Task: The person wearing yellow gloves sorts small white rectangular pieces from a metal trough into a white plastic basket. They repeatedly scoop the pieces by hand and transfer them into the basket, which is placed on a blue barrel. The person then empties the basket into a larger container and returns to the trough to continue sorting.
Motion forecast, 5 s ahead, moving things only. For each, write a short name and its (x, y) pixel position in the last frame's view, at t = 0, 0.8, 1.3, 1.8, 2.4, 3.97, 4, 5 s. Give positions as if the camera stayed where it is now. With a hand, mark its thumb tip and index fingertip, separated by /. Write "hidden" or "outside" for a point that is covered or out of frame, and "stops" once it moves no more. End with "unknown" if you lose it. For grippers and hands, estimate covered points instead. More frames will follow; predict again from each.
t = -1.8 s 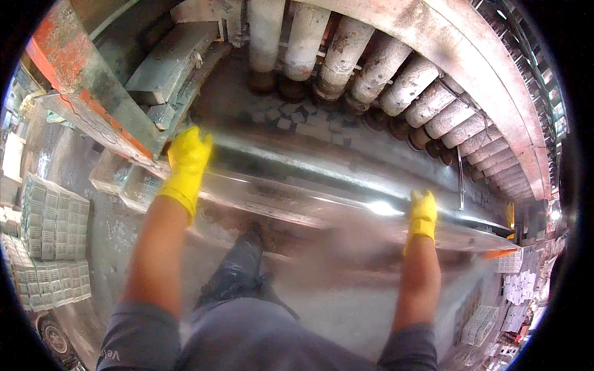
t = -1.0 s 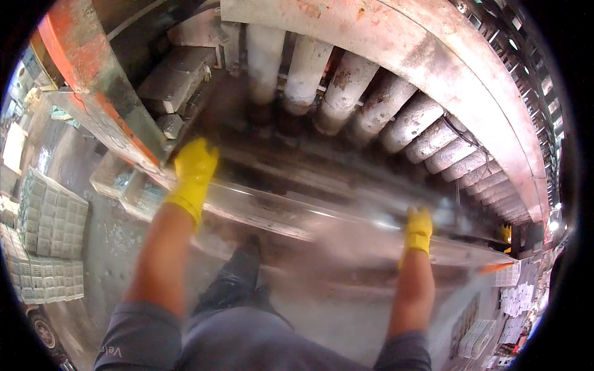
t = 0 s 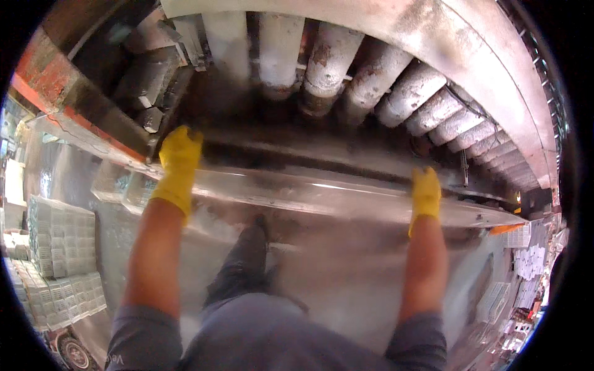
small white rectangular pieces: (356, 132) (356, 132) (356, 132) (356, 132) (337, 137) hidden hidden hidden
left hand: (198, 133)/(185, 129) (212, 139)/(198, 135) (221, 149)/(208, 144) (252, 178)/(243, 164) (284, 153)/(277, 132) (255, 157)/(253, 138) (257, 155)/(256, 135) (253, 115)/(257, 105)
right hand: (414, 168)/(426, 167) (420, 183)/(429, 183) (423, 183)/(430, 185) (438, 194)/(440, 196) (432, 219)/(437, 222) (419, 190)/(427, 194) (419, 190)/(427, 194) (423, 165)/(430, 173)

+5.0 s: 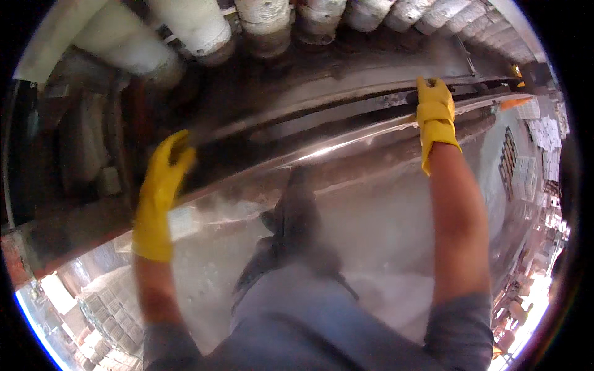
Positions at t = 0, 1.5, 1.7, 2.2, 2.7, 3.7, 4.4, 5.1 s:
left hand: (189, 153)/(185, 134) (221, 117)/(197, 111) (217, 127)/(193, 111) (245, 124)/(226, 104) unknown
right hand: (420, 78)/(432, 80) (431, 106)/(440, 106) (430, 112)/(440, 111) (432, 126)/(442, 124) (434, 143)/(444, 140) (434, 138)/(445, 134) (430, 116)/(438, 112) (424, 92)/(433, 91)

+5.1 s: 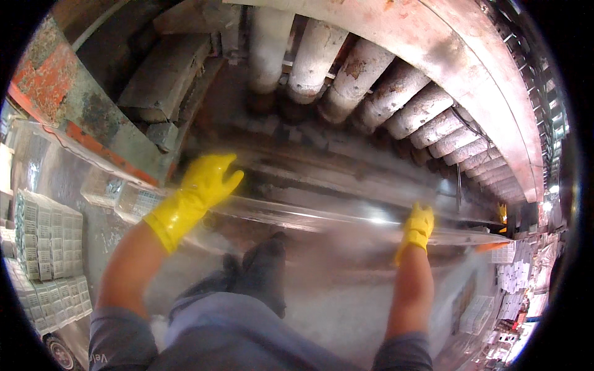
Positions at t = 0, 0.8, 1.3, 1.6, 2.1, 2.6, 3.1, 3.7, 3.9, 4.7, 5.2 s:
left hand: (240, 174)/(232, 155) (245, 147)/(239, 131) (245, 142)/(240, 127) (241, 160)/(234, 142) (239, 184)/(232, 165) (236, 193)/(229, 173) (232, 219)/(224, 198) (232, 233)/(224, 212) (232, 235)/(224, 214) (232, 211)/(225, 190) (236, 189)/(229, 169)
right hand: (416, 201)/(423, 204) (417, 185)/(422, 189) (417, 182)/(423, 187) (416, 193)/(420, 198) (418, 208)/(425, 210) (417, 213)/(424, 214) (415, 228)/(424, 229) (415, 237)/(423, 239) (414, 239)/(422, 240) (415, 224)/(423, 227) (417, 210)/(424, 212)

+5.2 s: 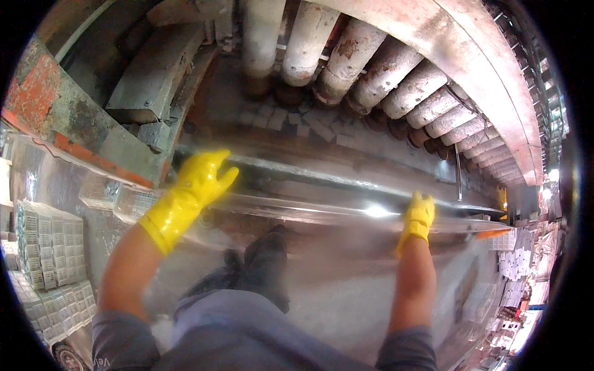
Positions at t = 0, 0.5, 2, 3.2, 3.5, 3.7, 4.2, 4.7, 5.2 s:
left hand: (233, 170)/(226, 151) (236, 157)/(228, 139) (239, 139)/(232, 122) (232, 183)/(225, 162) (231, 197)/(223, 177) (229, 204)/(221, 184) (229, 219)/(221, 198) (230, 229)/(221, 209) (231, 199)/(223, 178)
right hand: (417, 190)/(424, 193) (417, 183)/(424, 187) (415, 171)/(421, 176) (417, 198)/(424, 201) (418, 208)/(424, 209) (416, 213)/(423, 213) (415, 221)/(423, 223) (416, 227)/(422, 229) (416, 209)/(423, 212)

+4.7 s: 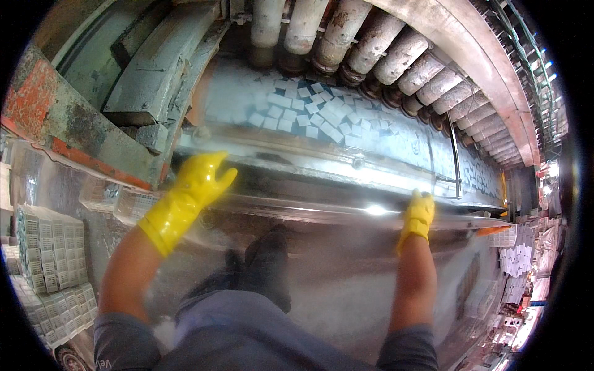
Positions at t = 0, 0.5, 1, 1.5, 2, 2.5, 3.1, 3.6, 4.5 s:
left hand: (232, 171)/(224, 152) (234, 142)/(227, 124) (235, 132)/(229, 115) (238, 117)/(232, 101) (241, 100)/(235, 86) (245, 88)/(239, 76) (245, 89)/(239, 76) (239, 110)/(234, 95) (236, 133)/(230, 115)
right hand: (416, 189)/(422, 194) (414, 170)/(422, 176) (414, 163)/(422, 168) (413, 150)/(421, 156) (410, 133)/(417, 141) (410, 128)/(418, 135) (410, 128)/(417, 135) (412, 142)/(419, 147) (414, 162)/(423, 165)

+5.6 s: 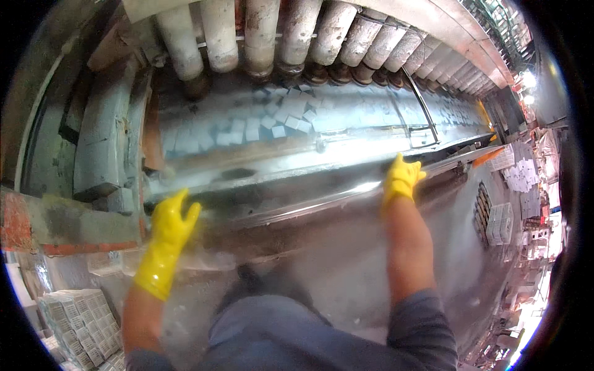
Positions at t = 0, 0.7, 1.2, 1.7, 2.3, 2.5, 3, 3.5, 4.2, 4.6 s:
left hand: (195, 206)/(185, 190) (165, 184)/(152, 180) (151, 168)/(137, 170) (154, 164)/(140, 167) (148, 153)/(135, 158) (147, 146)/(136, 153) (149, 147)/(138, 152) (147, 161)/(135, 165) (149, 168)/(136, 172) (149, 180)/(137, 182)
right hand: (398, 155)/(416, 162) (413, 149)/(418, 151) (425, 133)/(423, 141) (426, 138)/(428, 138) (407, 125)/(408, 121) (405, 119)/(405, 117) (406, 116)/(405, 111) (408, 148)/(412, 130) (411, 148)/(415, 137) (415, 161)/(418, 148)

